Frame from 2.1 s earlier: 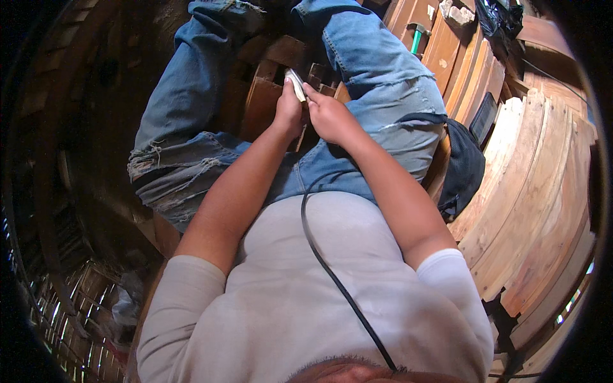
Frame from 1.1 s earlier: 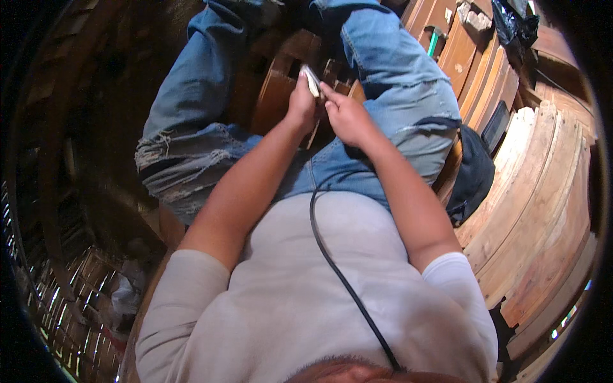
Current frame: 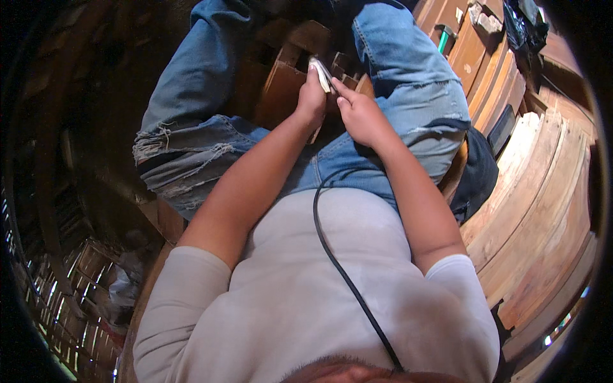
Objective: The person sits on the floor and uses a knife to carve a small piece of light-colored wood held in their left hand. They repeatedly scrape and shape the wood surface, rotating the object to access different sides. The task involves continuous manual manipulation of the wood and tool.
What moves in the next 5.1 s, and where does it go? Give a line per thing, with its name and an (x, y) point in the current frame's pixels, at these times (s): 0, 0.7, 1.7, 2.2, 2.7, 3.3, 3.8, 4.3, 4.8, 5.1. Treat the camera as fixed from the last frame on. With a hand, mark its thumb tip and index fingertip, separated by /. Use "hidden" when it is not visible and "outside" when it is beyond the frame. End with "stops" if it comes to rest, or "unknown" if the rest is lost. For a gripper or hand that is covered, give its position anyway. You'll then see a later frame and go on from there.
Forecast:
small light-colored wood piece: (322, 78) (317, 75) (321, 74) (315, 72) (286, 77) (298, 72) (302, 70) (297, 76) (304, 67) (313, 77)
blue-handled carving knife: (336, 92) (331, 85) (344, 84) (319, 94) (288, 111) (305, 106) (307, 111) (301, 112) (351, 89) (358, 101)
left hand: (309, 65)/(332, 77) (308, 64)/(328, 77) (314, 64)/(329, 79) (305, 62)/(326, 83) (277, 70)/(298, 88) (290, 69)/(311, 90) (292, 64)/(313, 81) (295, 70)/(312, 81) (302, 63)/(315, 79) (311, 71)/(321, 86)
right hand: (339, 97)/(333, 80) (336, 91)/(328, 76) (343, 90)/(340, 73) (371, 107)/(387, 69) (464, 54)/outside (144, 255)/(124, 222) (147, 202)/(119, 184) (316, 97)/(329, 63) (345, 92)/(342, 69) (353, 113)/(353, 91)

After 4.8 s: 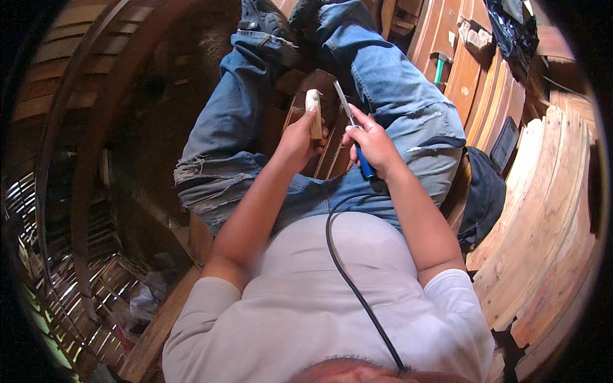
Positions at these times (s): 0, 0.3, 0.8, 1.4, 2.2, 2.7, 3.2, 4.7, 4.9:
small light-colored wood piece: (314, 113) (325, 121) (328, 122) (329, 119) stops
blue-handled carving knife: (354, 129) (362, 139) (352, 140) (351, 139) (347, 134) stops
left hand: (312, 109)/(324, 122) (322, 116)/(331, 128) (330, 124)/(339, 131) (328, 117)/(340, 125) (334, 116)/(344, 125) (331, 115)/(341, 124) (327, 112)/(338, 124) (326, 111)/(339, 125) (323, 109)/(337, 121)
right hand: (348, 132)/(347, 112) (358, 151)/(359, 130) (351, 147)/(348, 129) (352, 144)/(346, 125) (348, 138)/(343, 123) (343, 130)/(340, 113) (347, 139)/(342, 121) (346, 133)/(341, 113) (344, 136)/(339, 117)

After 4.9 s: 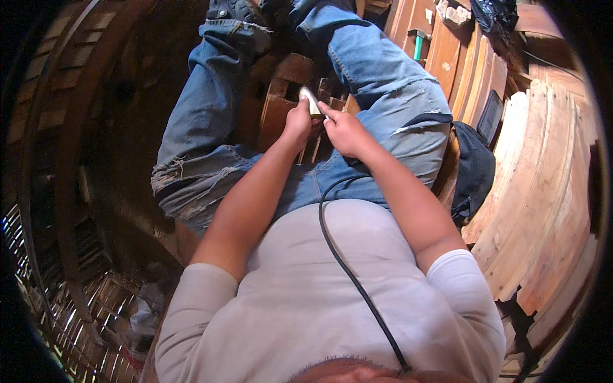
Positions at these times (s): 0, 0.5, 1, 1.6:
blue-handled carving knife: (327, 117) (335, 100) (325, 100) (324, 101)
left hand: (301, 94)/(316, 105) (302, 98)/(313, 110) (289, 130)/(275, 125) (414, 221)/(418, 198)
right hand: (326, 120)/(319, 101) (328, 107)/(328, 92) (310, 104)/(307, 97) (309, 105)/(305, 96)

